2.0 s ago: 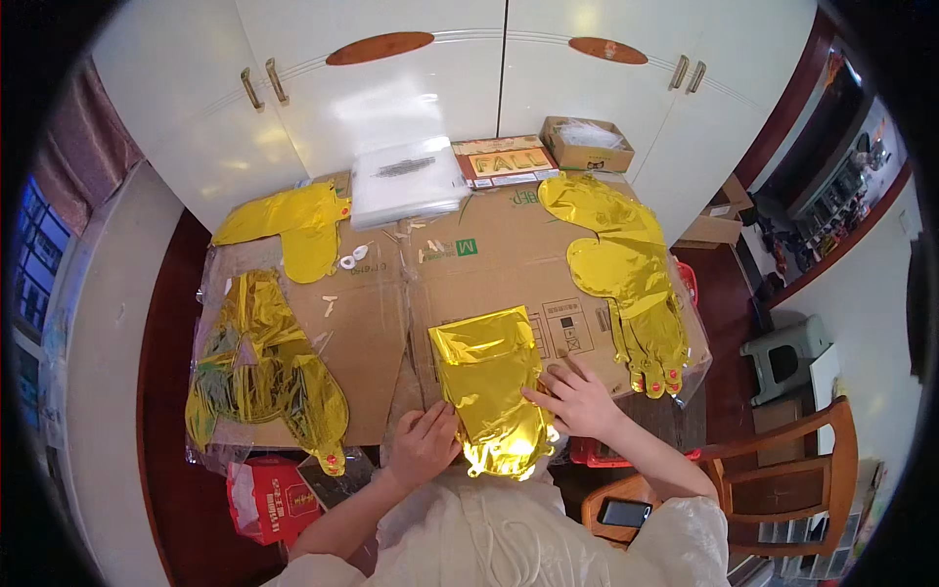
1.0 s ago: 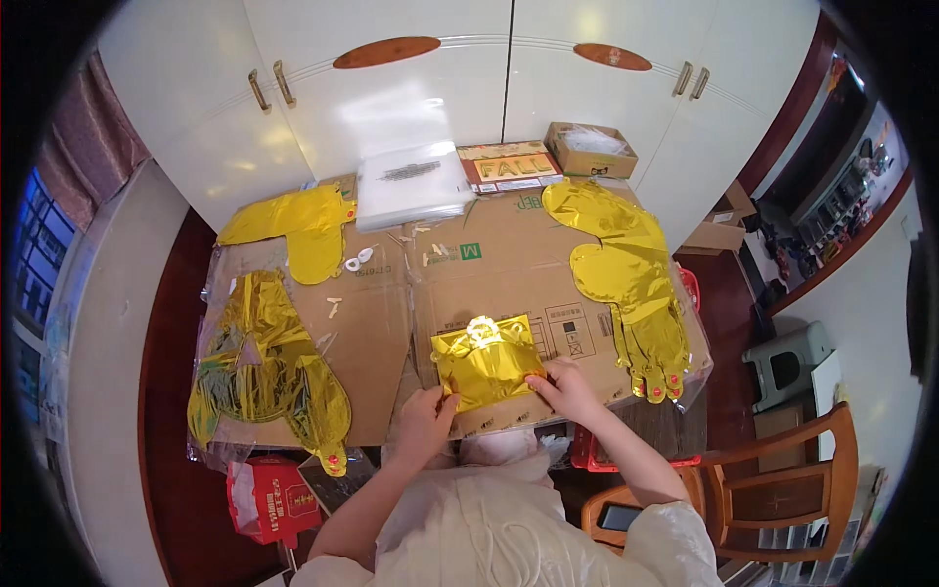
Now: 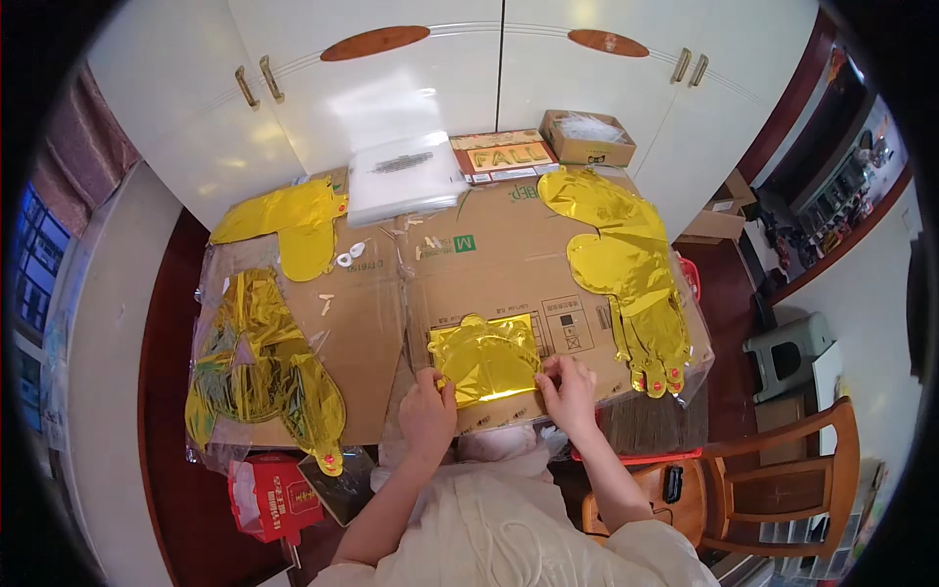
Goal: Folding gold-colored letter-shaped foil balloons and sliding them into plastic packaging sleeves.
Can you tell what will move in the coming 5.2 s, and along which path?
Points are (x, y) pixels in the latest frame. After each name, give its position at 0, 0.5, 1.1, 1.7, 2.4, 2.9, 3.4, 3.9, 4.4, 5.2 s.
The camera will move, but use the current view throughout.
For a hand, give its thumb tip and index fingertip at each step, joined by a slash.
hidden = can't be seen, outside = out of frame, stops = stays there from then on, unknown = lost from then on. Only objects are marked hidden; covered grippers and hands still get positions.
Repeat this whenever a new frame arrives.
left hand: (450, 385)/(436, 377) (449, 384)/(438, 379) (452, 378)/(439, 377) (453, 382)/(438, 378) (455, 378)/(437, 373) (422, 409)/(414, 397) (442, 405)/(429, 385) (445, 392)/(430, 376) (438, 390)/(424, 379) (506, 437)/(481, 371)
right hand: (540, 376)/(548, 366) (542, 376)/(541, 370) (539, 381)/(539, 370) (529, 357)/(533, 335) (484, 384)/(476, 356) (486, 384)/(475, 354) (487, 383)/(476, 354) (487, 382)/(476, 353) (486, 387)/(471, 358) (492, 374)/(481, 345)

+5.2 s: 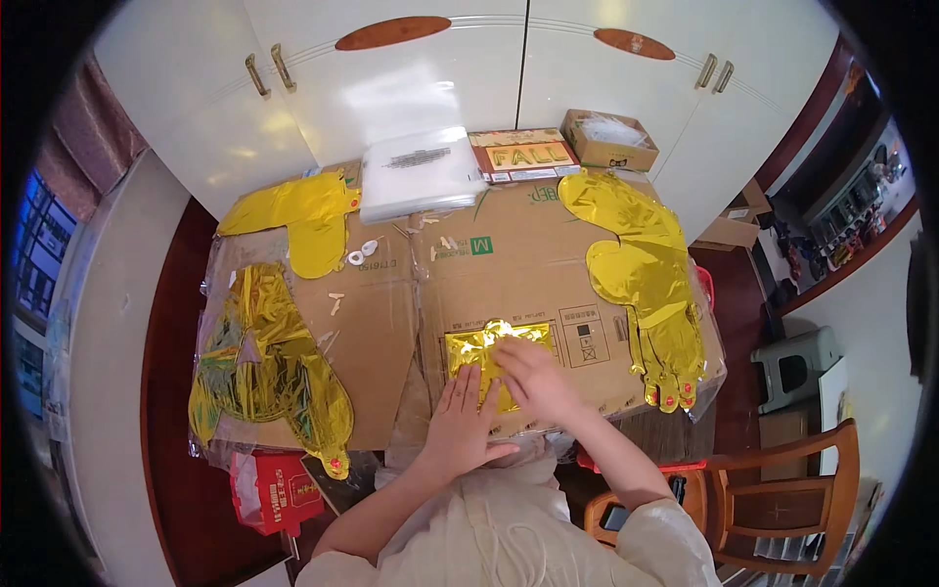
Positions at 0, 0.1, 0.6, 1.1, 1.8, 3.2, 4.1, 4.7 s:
folded gold foil balloon: (497, 367) (495, 368) (503, 369) (502, 368) (500, 367) (500, 365) (501, 374) (501, 403)
left hand: (515, 445)/(493, 378) (515, 446)/(496, 379) (516, 444)/(498, 380) (515, 443)/(498, 380) (514, 442)/(497, 380) (514, 446)/(500, 382) (496, 438)/(473, 367) (467, 443)/(478, 416)
right hand: (504, 382)/(494, 352) (506, 346)/(502, 316) (502, 348)/(501, 335) (509, 330)/(501, 318) (505, 372)/(502, 351) (512, 405)/(507, 364) (505, 437)/(510, 374) (547, 431)/(529, 417)

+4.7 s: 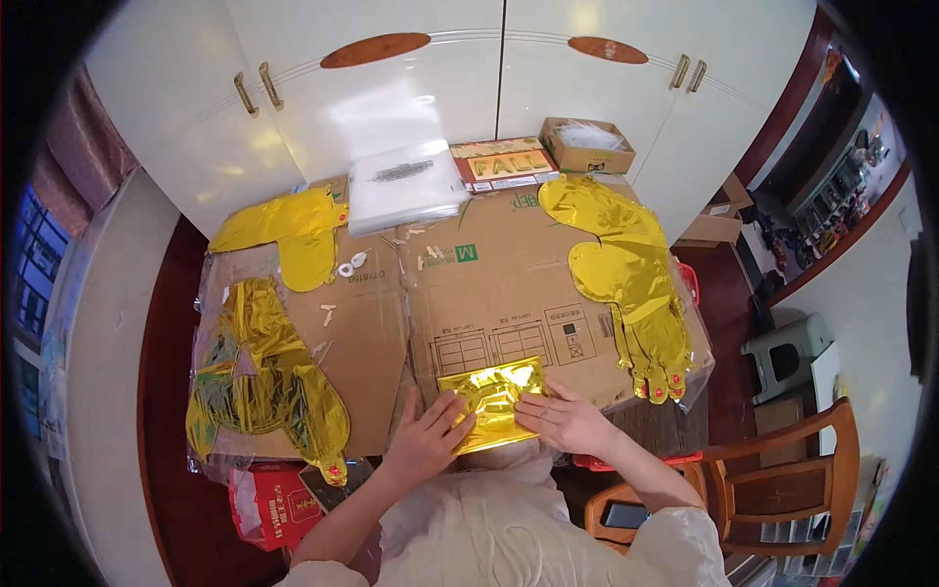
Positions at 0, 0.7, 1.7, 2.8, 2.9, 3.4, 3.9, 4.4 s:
folded gold foil balloon: (493, 404) (484, 341) (474, 345) stops
left hand: (462, 444)/(472, 417) (445, 336)/(423, 307) (501, 372)/(467, 317) (437, 365)/(430, 330) (427, 362)/(419, 331) (418, 326)/(423, 314) (429, 331)/(433, 334) (430, 332)/(427, 339)
right hand: (540, 428)/(521, 416) (511, 300)/(521, 278) (487, 345)/(486, 309) (488, 356)/(491, 309) (488, 356)/(491, 310) (488, 353)/(488, 309) stops

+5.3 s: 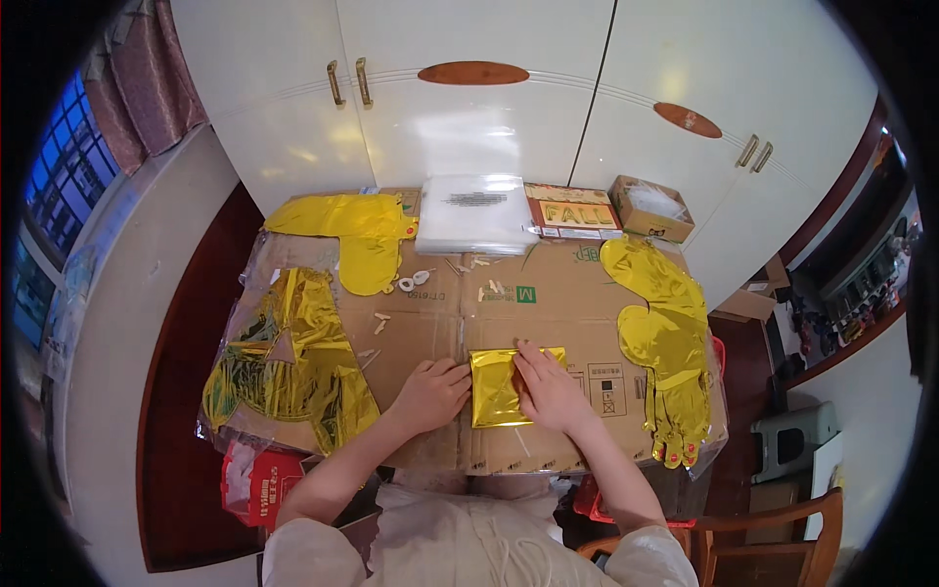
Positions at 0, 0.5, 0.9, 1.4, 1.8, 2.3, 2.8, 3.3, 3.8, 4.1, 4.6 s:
folded gold foil balloon: (516, 386) (517, 387) (518, 387) (514, 386) (523, 393) (537, 320) (526, 329) (525, 369) stops
left hand: (465, 391)/(469, 378) (462, 378)/(464, 361) (473, 354)/(462, 334) (463, 384)/(459, 366) (505, 462)/(504, 430) (481, 370)/(477, 347) (487, 340)/(484, 343) (473, 398)/(484, 385) (463, 396)/(475, 370) (467, 412)/(477, 380) (471, 417)/(481, 386)
right hand: (519, 394)/(516, 355) (495, 403)/(487, 367) (491, 405)/(484, 367) (501, 395)/(497, 353) (522, 376)/(516, 354) (541, 342)/(544, 339) (557, 344)/(573, 314) (578, 409)/(557, 385) (516, 408)/(510, 379) (518, 411)/(510, 391) (511, 416)/(500, 391)

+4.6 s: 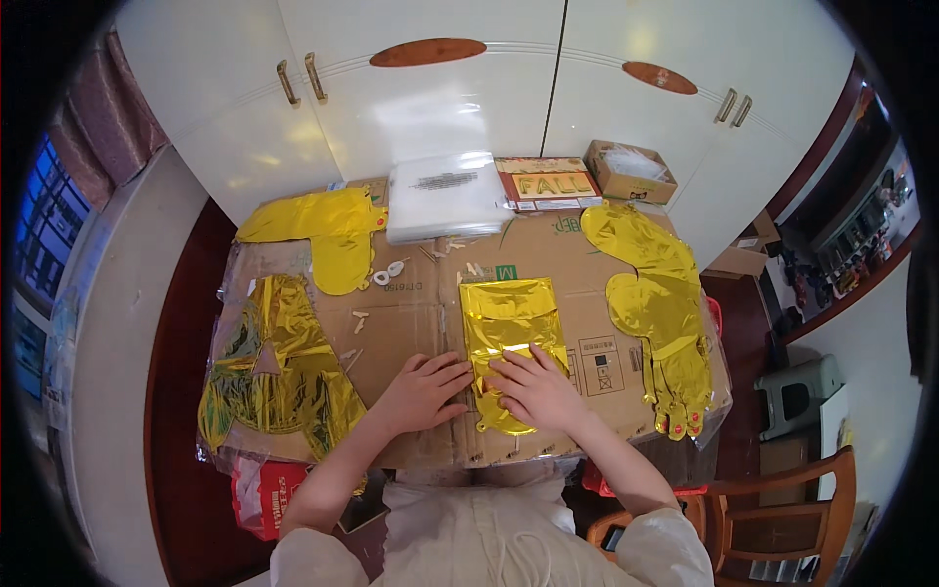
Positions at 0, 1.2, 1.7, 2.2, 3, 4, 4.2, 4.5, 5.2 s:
left hand: (464, 408)/(470, 374) (463, 393)/(471, 367) (469, 419)/(478, 397) (451, 358)/(466, 337) (460, 387)/(466, 359) (517, 434)/(492, 396) (519, 440)/(502, 408) (464, 396)/(468, 376) (450, 384)/(466, 368)
right hand: (504, 402)/(490, 378) (481, 350)/(472, 320) (477, 358)/(470, 320) (475, 360)/(470, 319) (477, 354)/(472, 317) (476, 359)/(471, 317) (475, 364)/(471, 318) (476, 371)/(471, 316) (476, 361)/(475, 310)

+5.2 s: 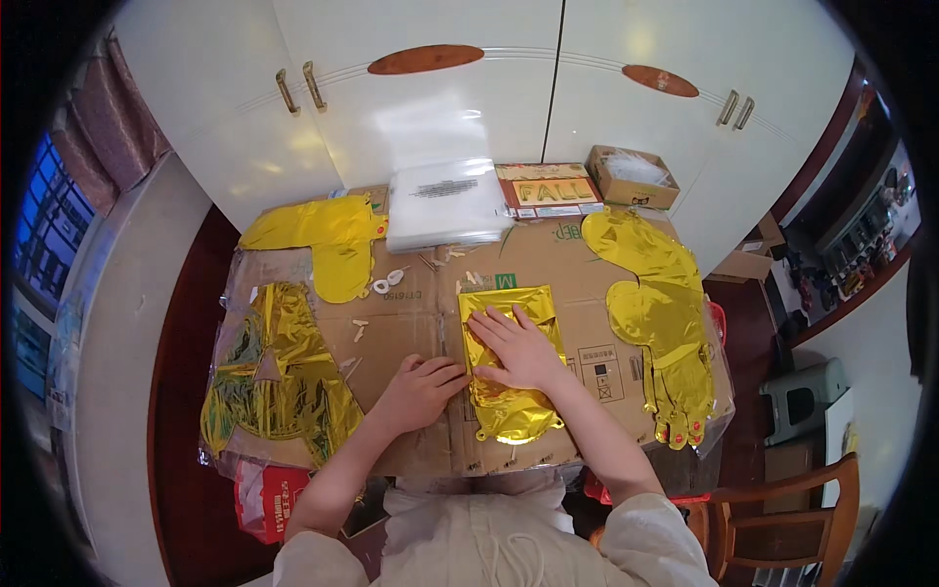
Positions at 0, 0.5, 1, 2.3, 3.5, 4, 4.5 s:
left hand: (450, 393)/(466, 377) (469, 396)/(469, 387) (473, 389)/(472, 382) (443, 363)/(468, 345) (462, 431)/(475, 404) (451, 378)/(472, 366) (459, 383)/(475, 371)
right hand: (476, 370)/(475, 319) (479, 363)/(477, 318) (481, 358)/(477, 319) (478, 373)/(473, 328) (478, 383)/(473, 327) (484, 358)/(478, 323) (575, 360)/(562, 350)

